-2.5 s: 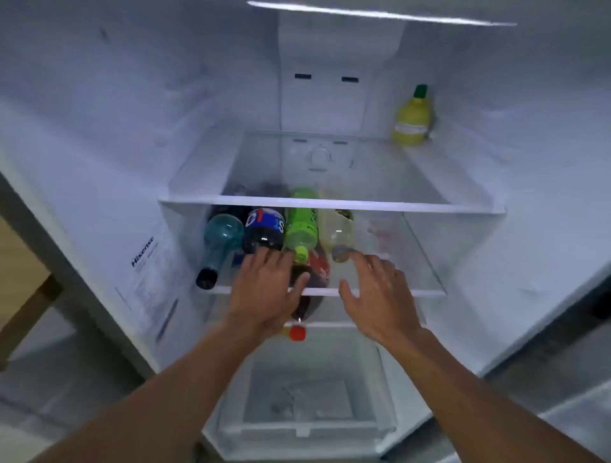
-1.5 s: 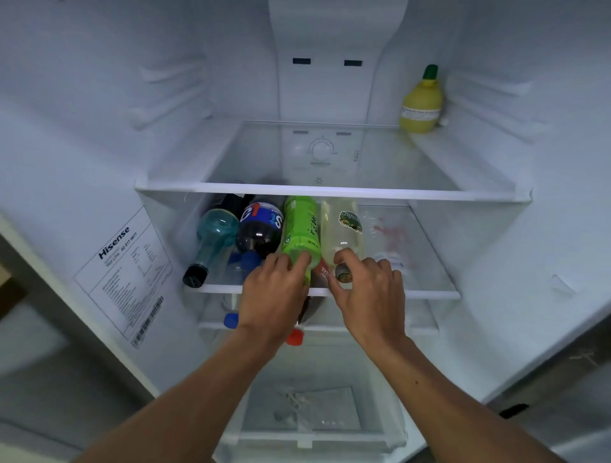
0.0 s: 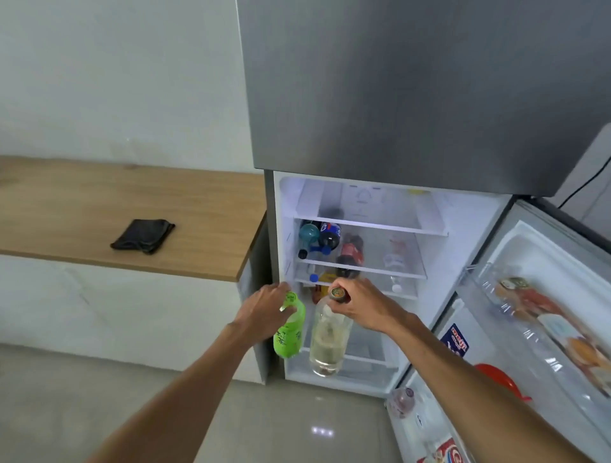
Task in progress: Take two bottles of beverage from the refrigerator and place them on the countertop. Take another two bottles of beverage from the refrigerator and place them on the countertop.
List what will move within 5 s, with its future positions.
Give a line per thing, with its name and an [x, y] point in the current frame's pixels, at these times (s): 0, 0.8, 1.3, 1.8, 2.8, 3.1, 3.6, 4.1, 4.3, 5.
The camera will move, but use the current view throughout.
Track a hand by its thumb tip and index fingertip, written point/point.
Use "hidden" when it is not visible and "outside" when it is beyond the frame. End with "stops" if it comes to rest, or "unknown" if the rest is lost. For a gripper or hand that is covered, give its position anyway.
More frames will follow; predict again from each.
green tea bottle: [289, 327] [183, 249] [174, 220] [198, 193] [203, 183] stops
clear bottle of pale yellow drink: [330, 334] [236, 242] [214, 219] [227, 195] [232, 186] stops
left hand: [295, 305]/[290, 294] [177, 214]/[177, 202] [166, 188]/[166, 180] [189, 162]/[189, 157] [188, 164]/[186, 149] [181, 184]/[183, 176] [187, 224]/[189, 214] [267, 280]/[266, 271] [287, 277]/[285, 270] [311, 268]/[304, 250]
right hand: [330, 304]/[336, 302] [215, 196]/[225, 196] [198, 175]/[209, 174] [213, 157]/[223, 156] [219, 151]/[226, 142] [208, 177]/[219, 165] [226, 231]/[234, 217] [309, 291]/[314, 276] [322, 285]/[324, 273] [328, 267]/[331, 257]

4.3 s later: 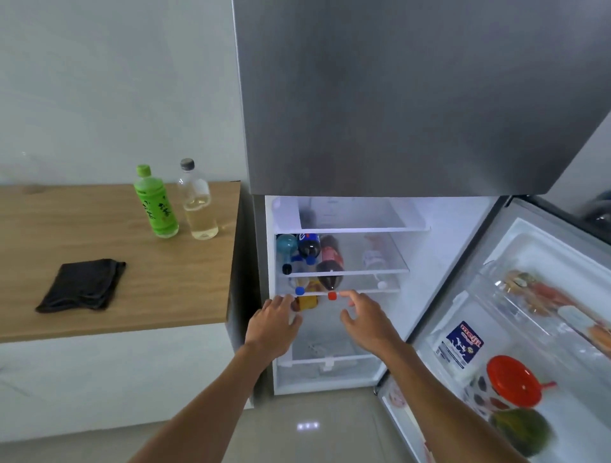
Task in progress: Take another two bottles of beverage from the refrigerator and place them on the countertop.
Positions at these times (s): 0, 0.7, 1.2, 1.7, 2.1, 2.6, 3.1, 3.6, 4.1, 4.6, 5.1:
teal drink bottle with black label: [286, 248] [286, 248] [290, 244] [300, 254] [305, 268] [312, 257] [308, 306] [243, 323] [138, 311] [132, 263] [134, 240]
cola bottle with blue label and cap: [309, 246] [309, 246] [309, 240] [320, 256] [326, 272] [333, 256] [343, 300] [300, 286] [209, 275] [181, 255] [184, 234]
left hand: [303, 309]/[295, 299] [305, 283]/[295, 265] [294, 275]/[289, 258] [309, 285]/[304, 276] [319, 305]/[314, 296] [321, 262]/[317, 254] [312, 262]/[304, 260] [242, 274]/[238, 267] [136, 248]/[132, 242] [117, 206]/[113, 199] [116, 189]/[117, 182]
right hand: [342, 310]/[339, 295] [322, 278]/[323, 267] [305, 264]/[306, 254] [317, 282]/[322, 276] [332, 304]/[333, 296] [343, 251]/[341, 245] [342, 258]/[340, 254] [293, 235]/[295, 235] [184, 217]/[191, 213] [153, 199]/[163, 197] [157, 178]/[166, 175]

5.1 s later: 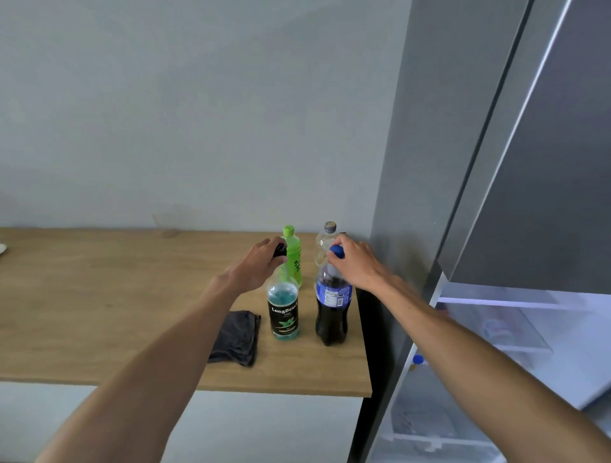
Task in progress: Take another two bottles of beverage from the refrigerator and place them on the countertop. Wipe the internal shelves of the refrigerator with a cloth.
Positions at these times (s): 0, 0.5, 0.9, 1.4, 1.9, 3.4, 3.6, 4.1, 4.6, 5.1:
black cloth: [236, 338] [236, 338] [236, 338] [236, 338] [232, 340] [397, 436] [478, 454] [548, 404] [518, 340] [511, 330]
left hand: [286, 257]/[284, 249] [284, 257]/[285, 238] [281, 259]/[274, 228] [218, 311]/[217, 303] [207, 312]/[211, 304] [367, 407]/[377, 404] [455, 419]/[468, 417] [526, 380]/[539, 379] [508, 323]/[514, 321] [467, 315]/[454, 302]
right hand: [330, 250]/[333, 246] [329, 252]/[333, 250] [327, 236]/[334, 235] [239, 315]/[235, 309] [243, 317]/[247, 302] [431, 447]/[436, 439] outside/[531, 462] [602, 415]/[592, 403] [554, 340]/[553, 336] [491, 332]/[496, 316]

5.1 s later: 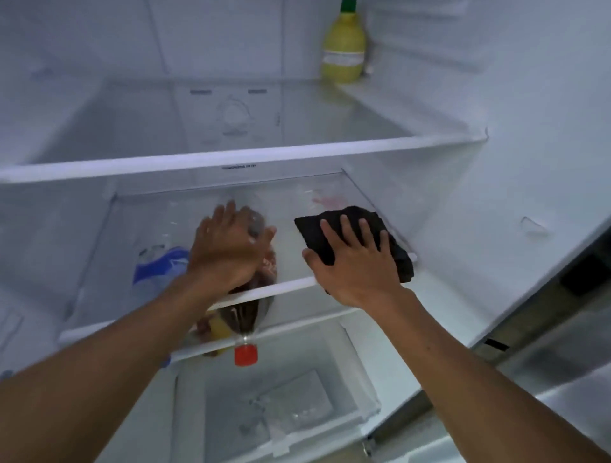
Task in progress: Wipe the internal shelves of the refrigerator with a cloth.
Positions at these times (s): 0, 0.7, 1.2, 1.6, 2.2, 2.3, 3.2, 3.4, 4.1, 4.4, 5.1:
black cloth: [351, 237] [345, 211] [336, 201] [307, 183] [336, 198] [340, 200] [330, 183] [326, 180] [340, 197] [312, 204] [342, 232]
left hand: [268, 228]/[250, 209] [240, 237]/[227, 213] [244, 240]/[230, 216] [237, 228]/[219, 212] [228, 239]/[219, 216] [230, 239]/[221, 216] [233, 234]/[220, 211] [236, 235]/[221, 212] [231, 238]/[217, 212] [228, 232]/[216, 213] [231, 231]/[218, 211]
right hand: [310, 250]/[323, 218] [317, 194]/[317, 180] [315, 203]/[315, 184] [284, 187]/[285, 172] [325, 205]/[324, 197] [331, 207]/[330, 204] [321, 192]/[317, 180] [312, 185]/[313, 177] [327, 202]/[325, 190] [284, 214]/[280, 198] [320, 246]/[317, 226]

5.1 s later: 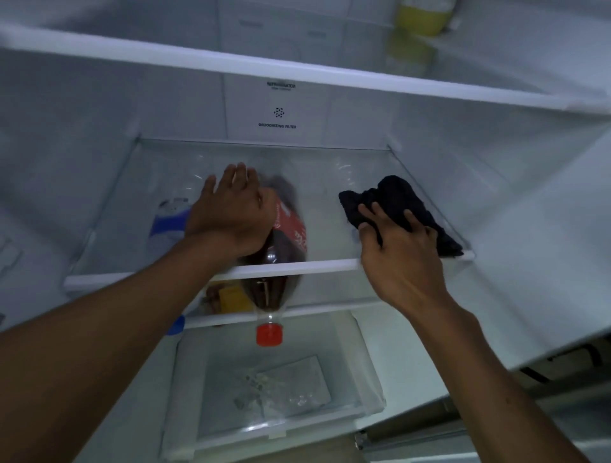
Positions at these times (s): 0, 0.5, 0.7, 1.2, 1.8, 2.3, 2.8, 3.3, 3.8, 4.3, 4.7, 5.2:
black cloth: [399, 210] [300, 183] [295, 158] [217, 170] [378, 205] [263, 222] [256, 219] [164, 173] [195, 146] [379, 176] [215, 203] [425, 210]
left hand: [266, 191]/[251, 169] [184, 211]/[177, 206] [153, 238]/[141, 208] [136, 229]/[141, 206] [139, 240]/[139, 212] [130, 185]/[144, 210] [137, 288]/[119, 232] [140, 287]/[119, 238] [150, 285]/[133, 240] [161, 283]/[133, 244] [140, 278]/[127, 242] [264, 271]/[233, 235]
right hand: [367, 224]/[364, 201] [265, 201]/[254, 176] [263, 169]/[257, 149] [184, 188]/[165, 166] [345, 219]/[338, 195] [256, 244]/[237, 220] [222, 254]/[193, 226] [132, 191]/[117, 174] [173, 161]/[166, 141] [351, 188]/[342, 168] [182, 236]/[166, 207] [393, 225]/[394, 199]

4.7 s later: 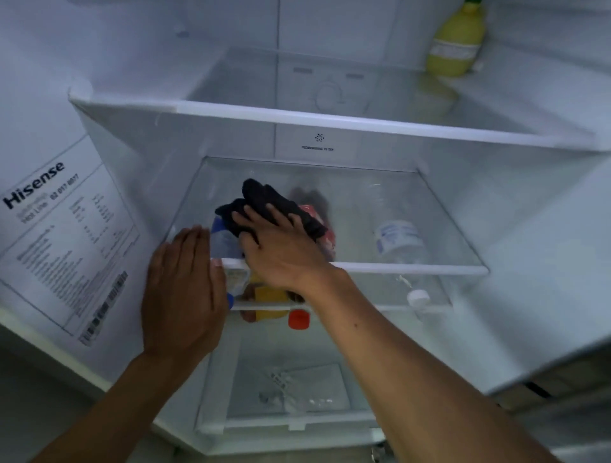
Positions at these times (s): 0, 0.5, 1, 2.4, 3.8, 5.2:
black cloth: [267, 210] [447, 227] [419, 189] [419, 206] [380, 204] [361, 268]
left hand: [211, 262]/[202, 235] [303, 265]/[279, 236] [336, 244]/[312, 213] [316, 233]/[310, 209] [311, 229]/[305, 216] [325, 306]/[317, 244]
right hand: [242, 233]/[231, 211] [415, 239]/[419, 216] [393, 188]/[391, 181] [395, 214]/[396, 192] [364, 215]/[352, 196] [390, 270]/[351, 259]

